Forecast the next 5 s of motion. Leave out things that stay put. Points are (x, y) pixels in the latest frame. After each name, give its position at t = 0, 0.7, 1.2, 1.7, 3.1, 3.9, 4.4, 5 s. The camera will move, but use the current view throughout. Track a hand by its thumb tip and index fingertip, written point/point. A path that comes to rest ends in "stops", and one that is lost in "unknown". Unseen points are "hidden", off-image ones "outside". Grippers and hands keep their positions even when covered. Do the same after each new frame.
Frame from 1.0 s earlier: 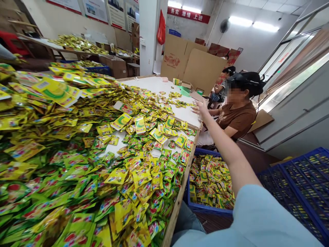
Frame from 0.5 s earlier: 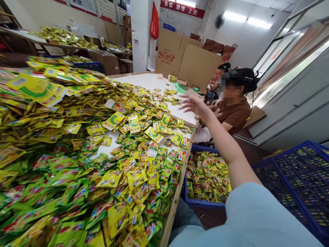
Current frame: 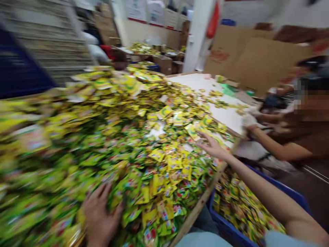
small yellow carton: hidden outside outside outside (160, 234) (142, 225) (120, 239) outside
bunch of yellow and green sachets: hidden hidden hidden hidden (160, 174) (154, 191) (150, 204) (141, 233)
right hand: (198, 142)/(197, 132) outside/(135, 237) (166, 207)/(157, 204) (168, 184)/(165, 167) (160, 186)/(164, 163) outside (151, 213)/(147, 210) (151, 230)/(142, 243)

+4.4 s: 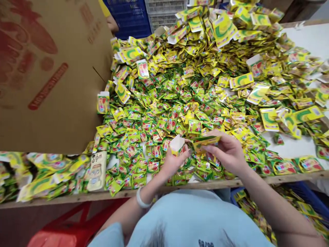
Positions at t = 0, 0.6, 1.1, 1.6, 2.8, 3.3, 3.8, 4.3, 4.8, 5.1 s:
small yellow carton: (176, 146) (184, 159) (189, 167) (198, 173) (227, 151) (261, 115) stops
small yellow carton: (122, 92) (122, 92) (122, 92) (122, 92) (122, 92) (122, 92) (122, 92) (122, 92) (105, 82) (172, 105)
bunch of yellow and green sachets: (206, 141) (188, 153) (193, 162) hidden hidden hidden hidden hidden hidden hidden
bunch of yellow and green sachets: hidden hidden hidden hidden hidden hidden (192, 149) (207, 157) (274, 114) (209, 116)
left hand: (190, 149)/(187, 141) (197, 168)/(191, 137) (197, 178)/(190, 142) (203, 184)/(194, 143) (184, 163)/(182, 152) (185, 153)/(184, 149) (192, 155)/(193, 148) (130, 110)/(128, 104) (114, 87)/(109, 83) (178, 106)/(171, 97)
right hand: (204, 146)/(202, 142) (196, 157)/(187, 158) (199, 166)/(192, 170) (209, 185)/(196, 187) (227, 160)/(230, 149) (210, 156)/(212, 159) (195, 153)/(201, 146) (202, 156)/(200, 154) (264, 112)/(255, 112) (210, 120)/(203, 115)

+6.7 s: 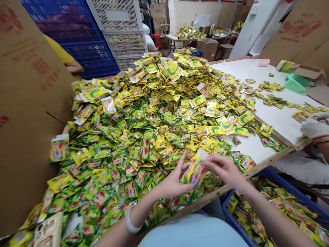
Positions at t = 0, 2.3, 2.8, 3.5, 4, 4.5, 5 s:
small yellow carton: (60, 148) hidden hidden (165, 165) (172, 164) (178, 171) (201, 156)
bunch of yellow and green sachets: hidden (188, 145) (199, 132) (194, 139) (177, 160) hidden hidden
right hand: (206, 162)/(205, 168) (185, 147)/(183, 145) (197, 129)/(199, 128) (187, 143)/(188, 141) (179, 166)/(174, 160) (185, 172)/(182, 174) (216, 153)/(215, 157)

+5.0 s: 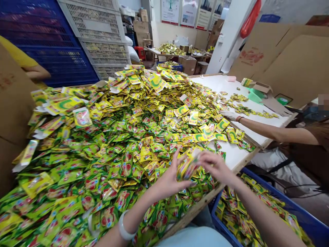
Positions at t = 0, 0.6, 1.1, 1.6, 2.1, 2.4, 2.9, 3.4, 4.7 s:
small yellow carton: (188, 166) (195, 150) (199, 140) (199, 140) hidden hidden hidden hidden hidden
small yellow carton: (27, 155) (27, 155) (27, 155) (27, 155) (22, 153) (132, 164) (151, 171) (158, 180) hidden
bunch of yellow and green sachets: hidden (186, 141) (176, 147) (214, 126) (189, 143) (155, 170) (178, 158) (166, 169) hidden
left hand: (190, 179)/(182, 149) (174, 142)/(174, 141) (174, 150)/(173, 141) (112, 143)/(115, 138) (34, 158)/(34, 152) (134, 177)/(137, 165) (167, 177)/(164, 170) (171, 187)/(162, 157) (135, 160)/(141, 156)
right hand: (202, 161)/(201, 166) (189, 137)/(190, 139) (174, 156)/(172, 154) (209, 125)/(210, 125) (186, 147)/(187, 146) (154, 174)/(151, 171) (173, 165)/(172, 161) (173, 179)/(162, 176) (160, 150)/(158, 155)

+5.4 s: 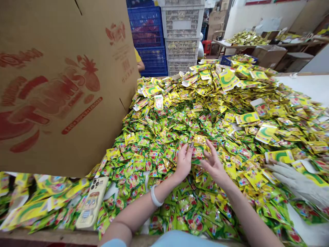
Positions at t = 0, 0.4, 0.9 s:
small yellow carton: (159, 102) (157, 101) (177, 145)
bunch of yellow and green sachets: (199, 147) (210, 158) (225, 150)
left hand: (194, 147)/(198, 151) (162, 103)/(152, 98) (185, 147)/(187, 145)
right hand: (199, 157)/(202, 142) (222, 166)/(209, 160) (226, 150)/(228, 147)

